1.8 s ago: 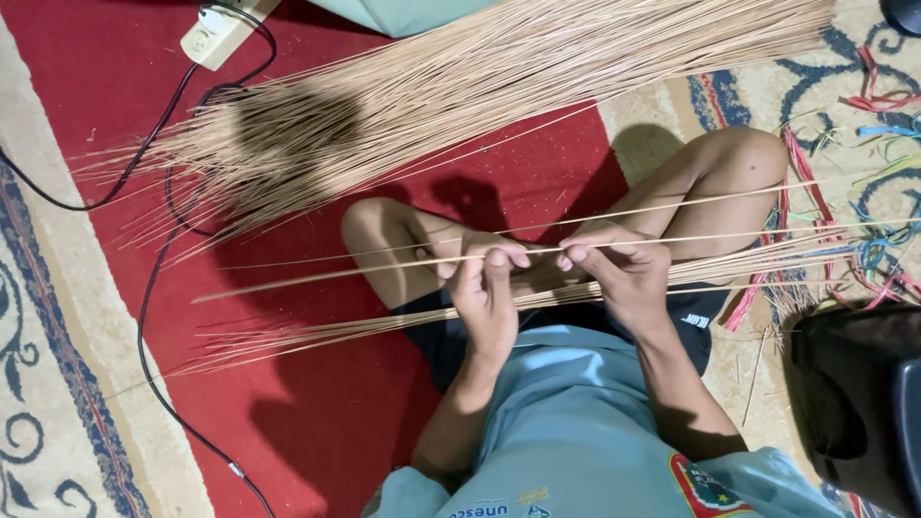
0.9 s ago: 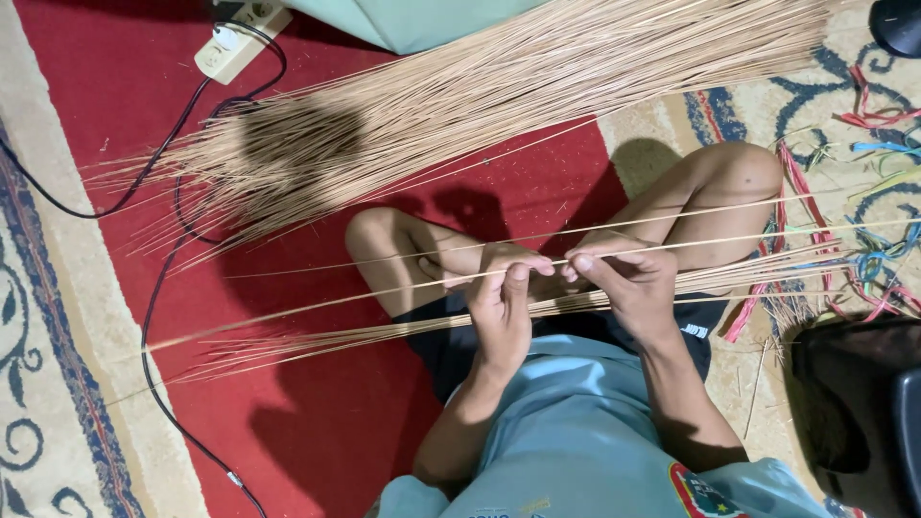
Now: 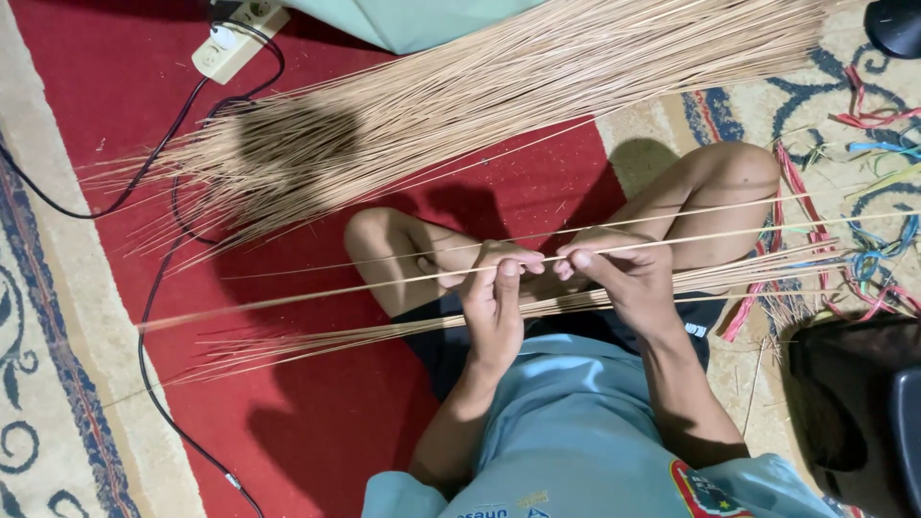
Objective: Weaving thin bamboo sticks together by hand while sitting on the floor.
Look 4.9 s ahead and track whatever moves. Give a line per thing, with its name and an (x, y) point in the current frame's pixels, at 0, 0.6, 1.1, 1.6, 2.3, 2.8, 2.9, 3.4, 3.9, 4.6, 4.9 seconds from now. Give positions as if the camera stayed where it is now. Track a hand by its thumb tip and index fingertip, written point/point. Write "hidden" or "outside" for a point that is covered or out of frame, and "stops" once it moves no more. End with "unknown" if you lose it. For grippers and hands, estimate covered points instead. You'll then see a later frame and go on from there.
left hand: (506, 257)/(536, 259) (494, 263)/(525, 264) (489, 261)/(518, 262) (493, 257)/(522, 255) (482, 254)/(506, 251) (503, 249)/(523, 249) (501, 251)/(521, 249) (487, 250)/(510, 251) (515, 250)/(530, 247) (504, 264)/(548, 244) (511, 261)/(549, 254)
right hand: (569, 257)/(561, 259) (572, 265)/(566, 260) (605, 254)/(596, 251) (592, 240)/(590, 224) (605, 233)/(600, 222) (604, 237)/(600, 226) (610, 228)/(603, 220) (586, 254)/(579, 245) (611, 235)/(599, 233) (606, 226)/(584, 254) (588, 238)/(577, 271)

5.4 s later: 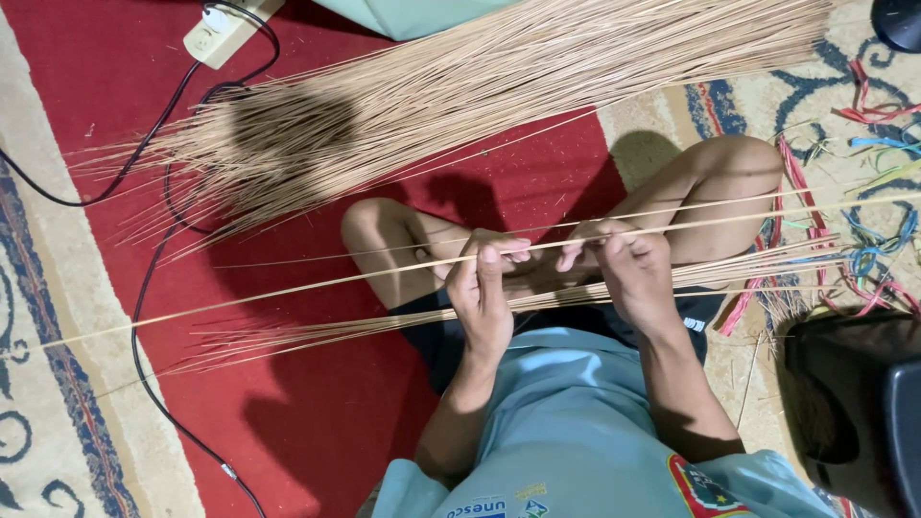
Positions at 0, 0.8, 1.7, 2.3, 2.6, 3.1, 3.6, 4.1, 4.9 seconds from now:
left hand: (486, 245)/(526, 245) (502, 246)/(530, 251) (526, 253)/(550, 258) (521, 251)/(546, 256) (506, 248)/(534, 255) (519, 259)/(547, 263) (510, 253)/(538, 259) (527, 261)/(554, 263) (487, 249)/(518, 249)
right hand: (604, 236)/(571, 255) (576, 244)/(559, 235) (587, 242)/(579, 254) (593, 233)/(575, 247) (585, 255)/(566, 242) (587, 253)/(573, 250) (577, 259)/(566, 251) (594, 241)/(580, 253) (574, 243)/(556, 226)

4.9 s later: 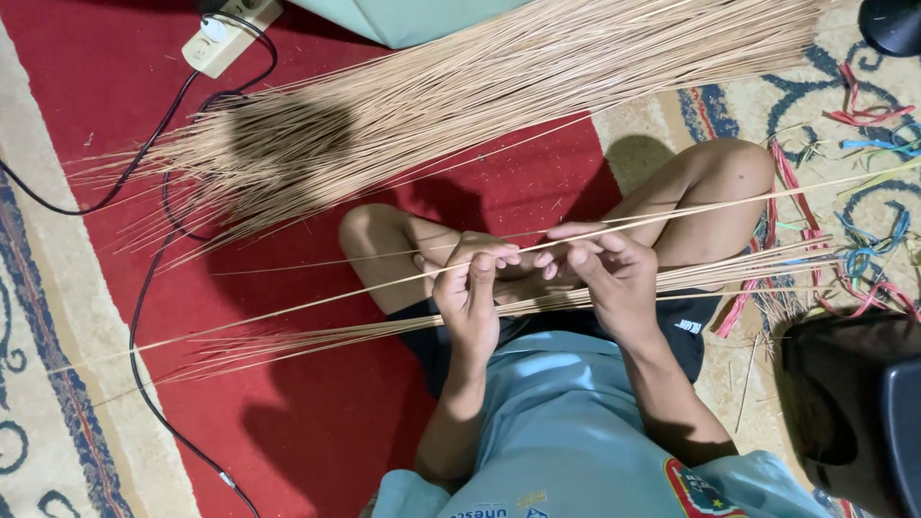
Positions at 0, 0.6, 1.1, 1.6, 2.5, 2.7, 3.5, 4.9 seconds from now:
left hand: (484, 251)/(515, 251) (486, 249)/(516, 247) (501, 252)/(528, 248) (498, 251)/(524, 247) (512, 253)/(538, 255) (497, 248)/(523, 251) (539, 261)/(550, 260) (529, 252)/(540, 256)
right hand: (570, 245)/(552, 228) (575, 244)/(566, 248) (551, 249)/(543, 249) (569, 244)/(561, 243) (584, 226)/(558, 242) (573, 249)/(562, 234) (574, 259)/(575, 256) (559, 261)/(552, 248)

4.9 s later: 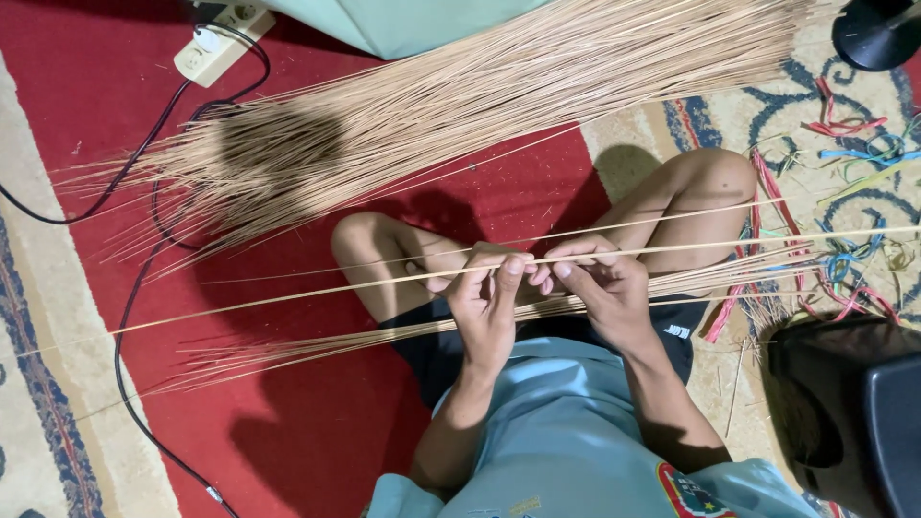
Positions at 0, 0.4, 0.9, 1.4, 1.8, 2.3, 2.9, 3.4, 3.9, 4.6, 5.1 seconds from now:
long thin bamboo stick: (524, 262) (523, 265) (521, 266) (520, 267) (519, 265) (517, 272) (516, 271) (518, 285) (514, 270) stops
left hand: (521, 258)/(532, 262) (523, 262)/(533, 266) (521, 265)/(529, 265) (528, 266)/(536, 264) (524, 260)/(533, 264) (537, 266)/(548, 265) (532, 266)/(543, 270) (551, 275)/(562, 278) (529, 263)/(541, 269) (532, 269)/(543, 270) (533, 270)/(543, 269)
right hand: (551, 266)/(544, 254) (557, 266)/(548, 258) (561, 266)/(552, 259) (563, 260)/(556, 257) (559, 262)/(552, 255) (571, 258)/(568, 258) (565, 261)/(563, 260) (580, 253)/(577, 268) (551, 274)/(548, 272) (572, 264)/(559, 268) (573, 264)/(561, 268)

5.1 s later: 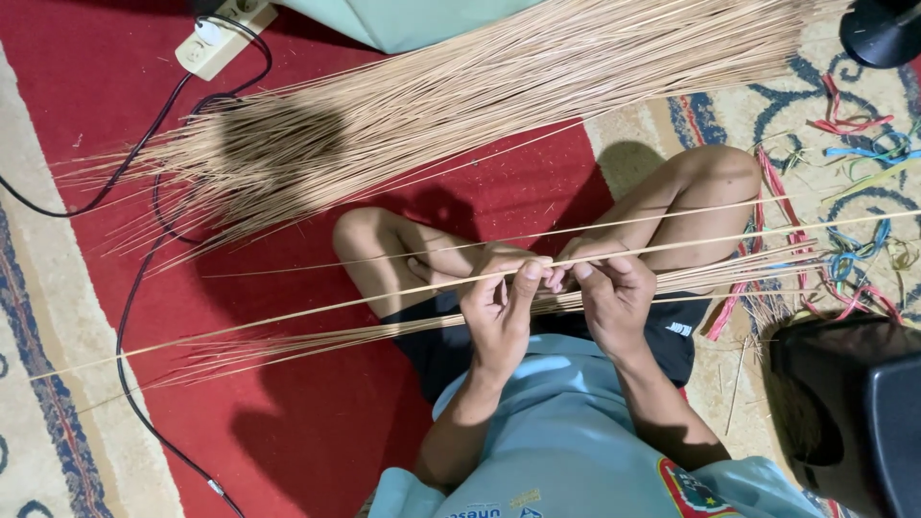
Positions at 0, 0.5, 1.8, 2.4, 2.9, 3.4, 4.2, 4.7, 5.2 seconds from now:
long thin bamboo stick: (518, 269) (518, 266) (520, 272) (522, 273) (520, 288) (514, 284) (510, 275) (504, 283) (502, 281)
right hand: (577, 262)/(564, 266) (563, 272)/(552, 264) (578, 270)/(558, 279) (580, 267)/(556, 279) (586, 276)/(564, 289) (557, 288)/(549, 301) (556, 268)/(547, 261) (556, 257)/(550, 264) (557, 258)/(558, 276)

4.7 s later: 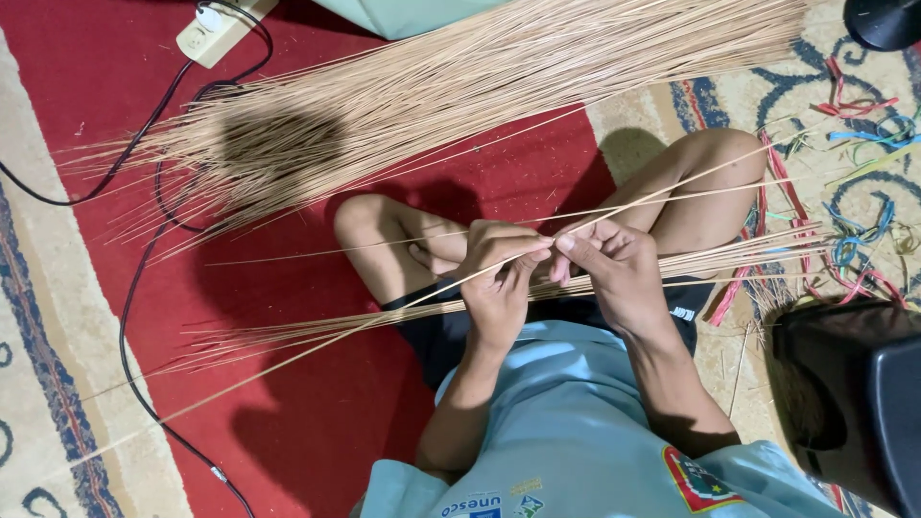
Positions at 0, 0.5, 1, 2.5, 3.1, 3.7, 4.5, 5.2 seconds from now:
long thin bamboo stick: (507, 260) (504, 258) (497, 237) (466, 235) (467, 241) (462, 241) (454, 241) (440, 242)
left hand: (548, 243)/(549, 243) (548, 241)/(553, 244) (530, 227)/(531, 227) (497, 223)/(518, 231) (512, 226)/(535, 231) (497, 227)/(519, 230) (521, 222)/(537, 226) (525, 222)/(539, 219)
right hand: (558, 235)/(552, 242) (559, 236)/(560, 254) (572, 236)/(567, 237) (561, 237)/(558, 244) (564, 240)/(562, 244) (579, 238)/(572, 242) (596, 217)/(600, 196) (609, 212)/(597, 201)

